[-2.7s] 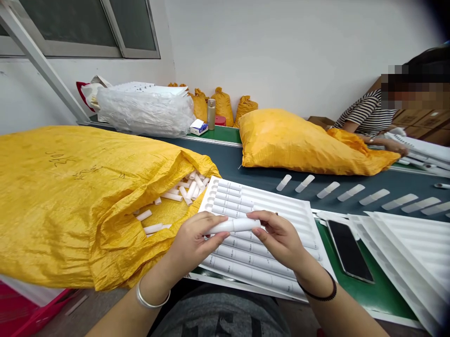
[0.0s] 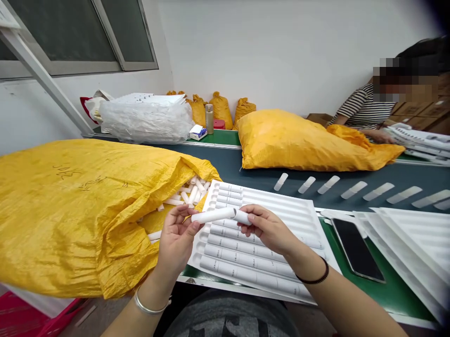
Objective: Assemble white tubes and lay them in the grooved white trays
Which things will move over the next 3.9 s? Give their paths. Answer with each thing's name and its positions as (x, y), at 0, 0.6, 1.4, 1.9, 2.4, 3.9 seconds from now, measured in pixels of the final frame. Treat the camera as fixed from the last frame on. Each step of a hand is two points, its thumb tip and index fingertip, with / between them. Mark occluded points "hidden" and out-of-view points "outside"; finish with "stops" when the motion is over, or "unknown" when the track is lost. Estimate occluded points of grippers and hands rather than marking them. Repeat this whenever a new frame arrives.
white tube: (243, 217) (235, 231) (266, 176) (310, 183) stops
white tube: hidden hidden hidden hidden (257, 226) (239, 227)
white tube cap: (212, 215) (216, 227) hidden hidden hidden hidden
white tube cap: hidden hidden hidden (187, 203) (225, 223) (220, 228)
left hand: (196, 221)/(187, 208) (215, 234)/(218, 220) (182, 202)/(186, 201) (184, 204)/(186, 199) (223, 230)/(227, 218) (220, 236)/(224, 224)
right hand: (247, 215)/(238, 215) (252, 227)/(243, 216) (260, 181)/(260, 178) (280, 214)/(278, 214) (265, 231)/(257, 218) (256, 231)/(248, 218)

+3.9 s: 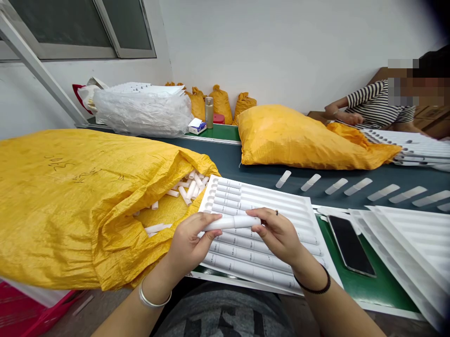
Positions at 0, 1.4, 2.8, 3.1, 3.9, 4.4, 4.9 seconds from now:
white tube: (238, 222) (317, 176) stops
white tube: hidden hidden (229, 225) (228, 233) (295, 173) stops
white tube cap: hidden hidden hidden hidden (157, 217) (170, 209) (171, 209)
left hand: (218, 231)/(223, 218) (173, 222)/(182, 218) (211, 232)/(223, 218) (215, 241)/(225, 222) (153, 219)/(156, 215) (171, 213)/(169, 207) (174, 213)/(169, 206)
right hand: (254, 226)/(247, 213) (251, 207)/(249, 206) (241, 229)/(233, 217) (226, 242)/(222, 230) (272, 172)/(275, 170) unknown

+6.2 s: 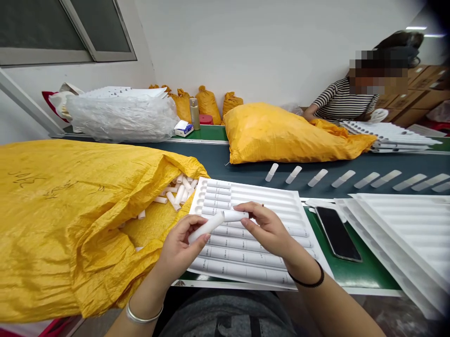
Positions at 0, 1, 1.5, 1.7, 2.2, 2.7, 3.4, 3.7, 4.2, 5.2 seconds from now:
white tube: (236, 215) (222, 222) (218, 234) (215, 228) (231, 189) (262, 171) (286, 176) stops
white tube: hidden hidden hidden hidden hidden hidden (204, 233) (190, 258) (195, 250) (258, 170)
white tube cap: (207, 227) (207, 227) (207, 240) (202, 236) hidden hidden hidden hidden hidden hidden
white tube cap: hidden hidden hidden hidden hidden (160, 198) (210, 225) (205, 227) (206, 230) hidden
left hand: (208, 234)/(206, 223) (212, 234)/(214, 213) (212, 244)/(208, 213) (208, 239)/(204, 210) (193, 221)/(191, 204) (162, 197)/(165, 197) (207, 232)/(213, 216) (209, 239)/(209, 212) (204, 238)/(208, 225) (147, 216)/(154, 210)
right hand: (243, 221)/(235, 210) (231, 230)/(224, 209) (229, 240)/(218, 223) (229, 235)/(218, 219) (241, 193)/(240, 187) (260, 179)/(265, 180) (235, 222)/(227, 215) (238, 231)/(227, 218) (237, 228)/(230, 217) (257, 178)/(262, 179)

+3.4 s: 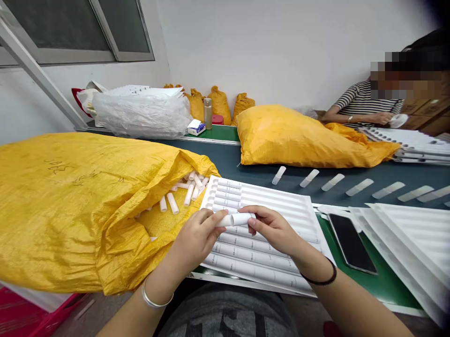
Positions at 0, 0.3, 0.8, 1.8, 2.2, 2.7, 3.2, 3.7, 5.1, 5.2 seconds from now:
white tube: (243, 219) (239, 229) (237, 229) (273, 170) (317, 178) stops
white tube: hidden hidden hidden hidden (235, 186) (241, 203) (249, 233) (251, 250) (279, 172) (278, 173)
white tube cap: hidden hidden hidden hidden hidden (174, 215) (184, 204) (227, 237) hidden hidden
left hand: (220, 227)/(226, 212) (223, 234)/(223, 209) (219, 232)/(223, 221) (160, 209)/(167, 203) (169, 219)/(175, 213) (165, 221)/(169, 218) (182, 210)/(186, 203) (220, 243)/(230, 225) (167, 203)/(165, 197) (163, 203)/(161, 200)
right hand: (249, 220)/(240, 212) (252, 228)/(242, 215) (250, 226)/(244, 215) (268, 180)/(274, 182) (235, 185)/(237, 183) (244, 208)/(241, 200) (250, 233)/(245, 222) (255, 243)/(246, 232) (271, 176)/(273, 176) (270, 177)/(274, 177)

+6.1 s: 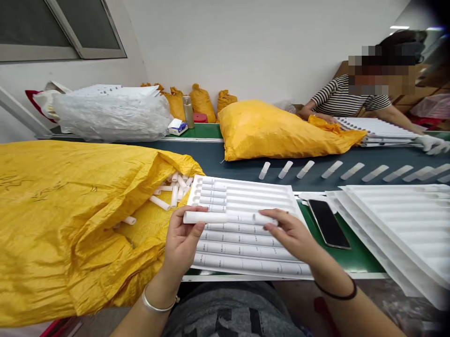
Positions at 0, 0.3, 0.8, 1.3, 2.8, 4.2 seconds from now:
white tube: (253, 218) (235, 222) (225, 226) (243, 178) (291, 177) (291, 177)
white tube: hidden hidden hidden hidden (227, 228) (259, 173)
white tube cap: (210, 217) (210, 222) (208, 228) hidden hidden hidden
left hand: (201, 222)/(196, 210) (209, 228)/(206, 216) (213, 234)/(216, 220) (195, 220)/(188, 197) (203, 239)/(206, 224) (141, 223)/(142, 225)
right hand: (267, 225)/(261, 214) (250, 225)/(246, 213) (242, 225)/(235, 215) (244, 185)/(244, 180) (241, 230)/(232, 219) (262, 181)/(263, 180)

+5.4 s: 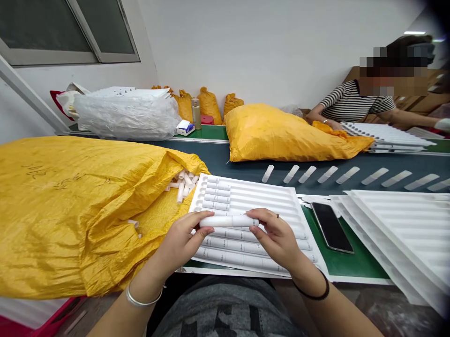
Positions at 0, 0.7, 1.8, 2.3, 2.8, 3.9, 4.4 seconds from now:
white tube: (236, 221) (229, 209) (238, 212) (250, 175) (267, 166) stops
white tube: hidden hidden hidden hidden hidden (232, 216) (232, 183)
white tube cap: hidden hidden hidden hidden (177, 196) (211, 216) hidden
left hand: (210, 228)/(214, 215) (208, 233)/(218, 220) (216, 234)/(219, 223) (189, 206)/(188, 193) (177, 200)/(176, 191) (213, 224)/(217, 205) (200, 210)/(197, 193)
right hand: (253, 227)/(247, 214) (251, 221)/(245, 216) (249, 227)/(243, 217) (249, 184)/(248, 179) (258, 190)/(261, 196) (243, 223)/(235, 211) (240, 190)/(240, 186)

